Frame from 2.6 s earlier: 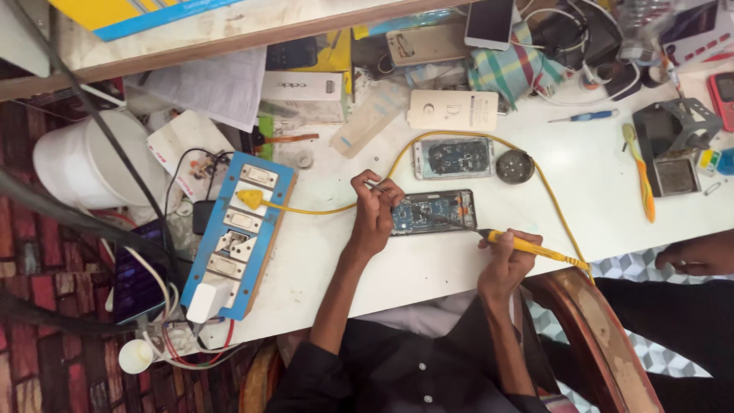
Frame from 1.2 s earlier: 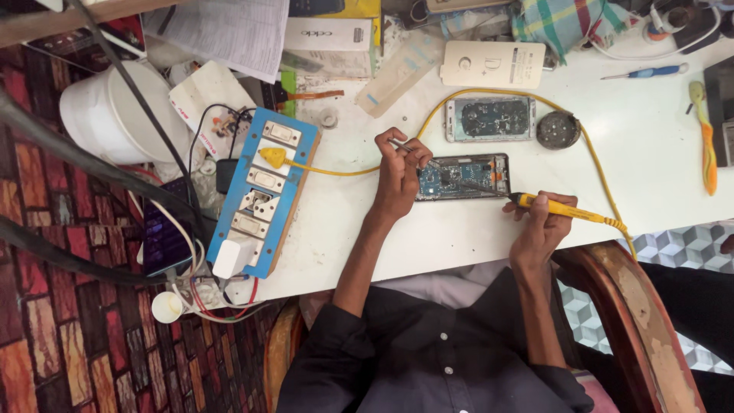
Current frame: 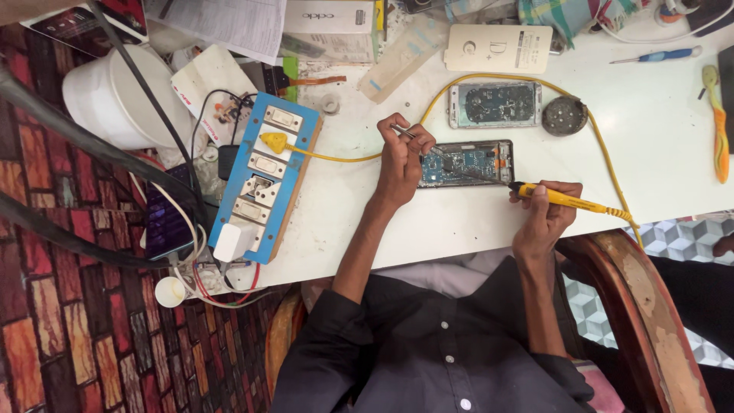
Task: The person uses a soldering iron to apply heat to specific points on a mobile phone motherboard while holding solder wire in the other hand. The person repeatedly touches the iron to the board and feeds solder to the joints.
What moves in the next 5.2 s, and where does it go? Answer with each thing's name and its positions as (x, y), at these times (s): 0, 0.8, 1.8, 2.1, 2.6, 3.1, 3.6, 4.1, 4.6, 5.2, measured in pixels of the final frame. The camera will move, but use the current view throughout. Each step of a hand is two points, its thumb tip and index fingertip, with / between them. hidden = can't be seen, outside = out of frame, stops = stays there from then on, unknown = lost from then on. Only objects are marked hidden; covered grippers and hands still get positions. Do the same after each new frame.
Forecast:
metal tweezers: (415, 139) (415, 139) (413, 141) (413, 143) (412, 141) (414, 140) (414, 143) (408, 143) (399, 154) (403, 153)
left hand: (418, 134)/(408, 128) (417, 137)/(409, 130) (418, 140)/(408, 134) (417, 140)/(407, 134) (418, 140)/(408, 134) (414, 143)/(408, 132) (418, 142)/(409, 133) (416, 139)/(404, 135) (406, 152)/(398, 146) (407, 149)/(402, 144)
right hand: (542, 185)/(544, 186) (549, 190)/(552, 192) (548, 193)/(549, 194) (548, 197)/(551, 199) (548, 196)/(551, 199) (551, 192)/(553, 194) (556, 190)/(554, 194) (561, 186)/(558, 189) (556, 188)/(551, 190) (556, 183)/(552, 187)

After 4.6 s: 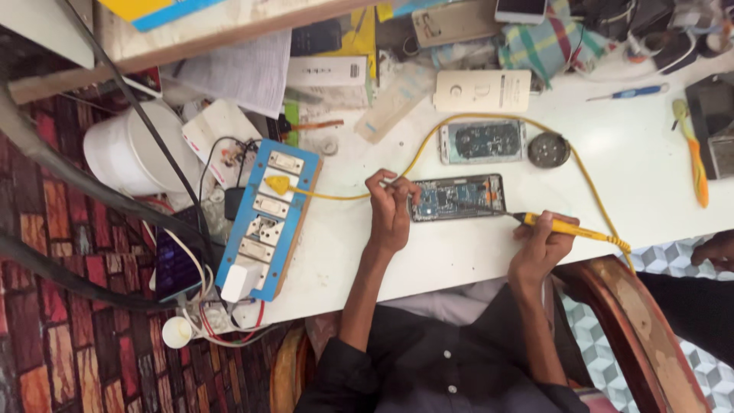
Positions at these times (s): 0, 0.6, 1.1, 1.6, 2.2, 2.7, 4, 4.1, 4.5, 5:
metal tweezers: (397, 188) (400, 187) (395, 185) (396, 187) (396, 188) (357, 209) hidden hidden hidden hidden
left hand: (403, 186)/(396, 180) (404, 183)/(399, 178) (404, 182)/(397, 178) (405, 182)/(398, 179) (406, 184)/(397, 182) (361, 205)/(348, 197) (436, 235)/(424, 197) (432, 231)/(423, 195) (444, 181)/(417, 160) (414, 185)/(408, 193)
right hand: (549, 215)/(546, 216) (549, 211)/(546, 214) (549, 207)/(544, 213) (552, 209)/(549, 215) (555, 210)/(550, 216) (554, 210)/(551, 217) (565, 214)/(561, 217) stops

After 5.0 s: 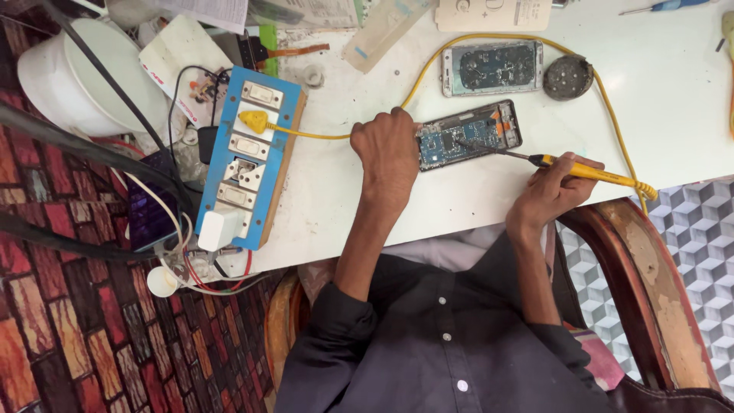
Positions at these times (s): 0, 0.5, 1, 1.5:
left hand: (411, 123)/(404, 134) (456, 70)/(469, 54) (452, 77)/(459, 79) (465, 61)/(464, 67)

